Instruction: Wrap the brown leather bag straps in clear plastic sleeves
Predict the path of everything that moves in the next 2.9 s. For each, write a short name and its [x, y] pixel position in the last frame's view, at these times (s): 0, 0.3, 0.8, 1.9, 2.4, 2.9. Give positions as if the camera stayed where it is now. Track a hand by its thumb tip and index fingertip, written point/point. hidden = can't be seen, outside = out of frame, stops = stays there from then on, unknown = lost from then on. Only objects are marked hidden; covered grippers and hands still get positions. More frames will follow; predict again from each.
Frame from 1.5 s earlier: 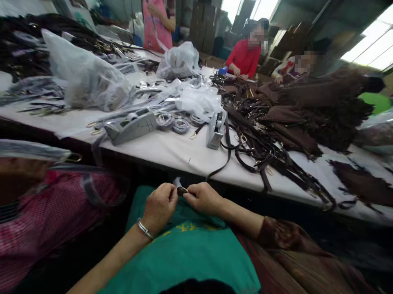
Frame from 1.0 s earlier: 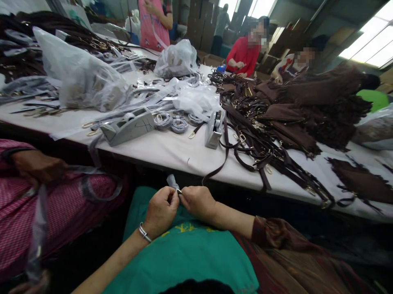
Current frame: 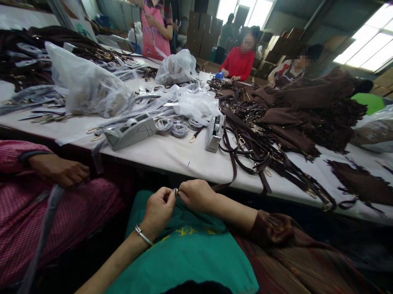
brown leather strap: [177, 193] [178, 193] [179, 190] [189, 202] stops
clear plastic sleeve: [175, 192] [176, 192] [176, 189] [170, 180] stops
left hand: [176, 192]/[175, 199] [175, 194]/[176, 200] [175, 194]/[175, 200] [172, 186]/[174, 185] [170, 185]/[169, 183] [169, 186]/[169, 188]
right hand: [180, 195]/[180, 196] [180, 192]/[180, 198] [179, 191]/[179, 197] [176, 179]/[179, 188] [176, 181]/[176, 187] [176, 182]/[176, 187]

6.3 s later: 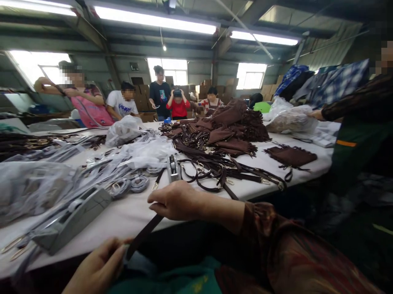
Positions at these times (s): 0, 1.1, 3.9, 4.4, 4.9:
brown leather strap: [147, 229] [143, 175] [142, 202] [128, 173] [118, 151]
clear plastic sleeve: hidden [119, 240] [142, 202] [128, 173] [118, 151]
right hand: [154, 206]/[153, 202] [156, 147]/[161, 146] unknown

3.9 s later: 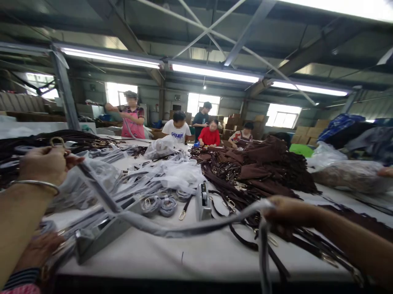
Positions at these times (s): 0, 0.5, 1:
brown leather strap: [178, 233] [168, 192] [161, 168]
clear plastic sleeve: [178, 233] [168, 192] [161, 168]

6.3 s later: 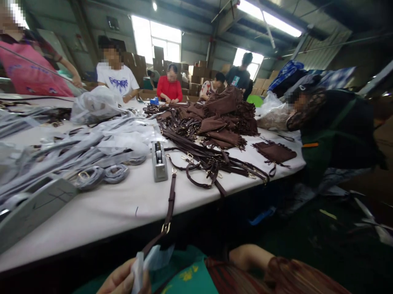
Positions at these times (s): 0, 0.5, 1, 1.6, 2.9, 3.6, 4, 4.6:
brown leather strap: hidden [159, 228] [179, 234] [135, 252] [131, 268] [132, 261] [127, 265] [132, 261]
clear plastic sleeve: hidden [144, 293] outside [107, 251] [87, 262] [114, 247] [105, 247] [119, 246]

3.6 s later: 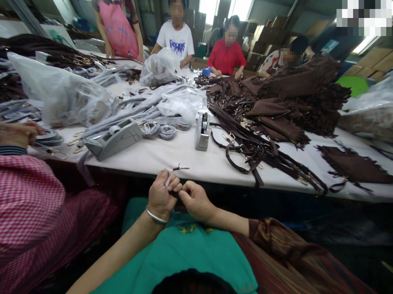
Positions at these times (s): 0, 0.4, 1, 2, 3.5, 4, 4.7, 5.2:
left hand: [168, 170]/[166, 178] [163, 169]/[161, 176] [172, 170]/[169, 179] [165, 165]/[162, 177] [164, 167]/[166, 173] [161, 165]/[162, 173] [171, 169]/[168, 180] [171, 169]/[169, 180]
right hand: [179, 192]/[185, 196] [179, 196]/[180, 199] [176, 193]/[184, 200] [184, 198]/[183, 206] [182, 198]/[180, 192] [185, 201]/[182, 207] [180, 195]/[186, 202] [178, 198]/[179, 192]

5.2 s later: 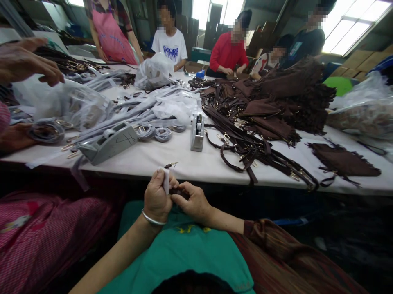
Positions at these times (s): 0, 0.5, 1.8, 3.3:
clear plastic sleeve: [166, 181] [162, 179] [167, 185] [159, 189]
left hand: [165, 169]/[163, 180] [162, 168]/[161, 180] [168, 175]/[173, 176] [158, 184]/[157, 190]
right hand: [173, 197]/[175, 192] [173, 200]/[174, 197] [177, 192]/[181, 198] [185, 199]/[175, 192]

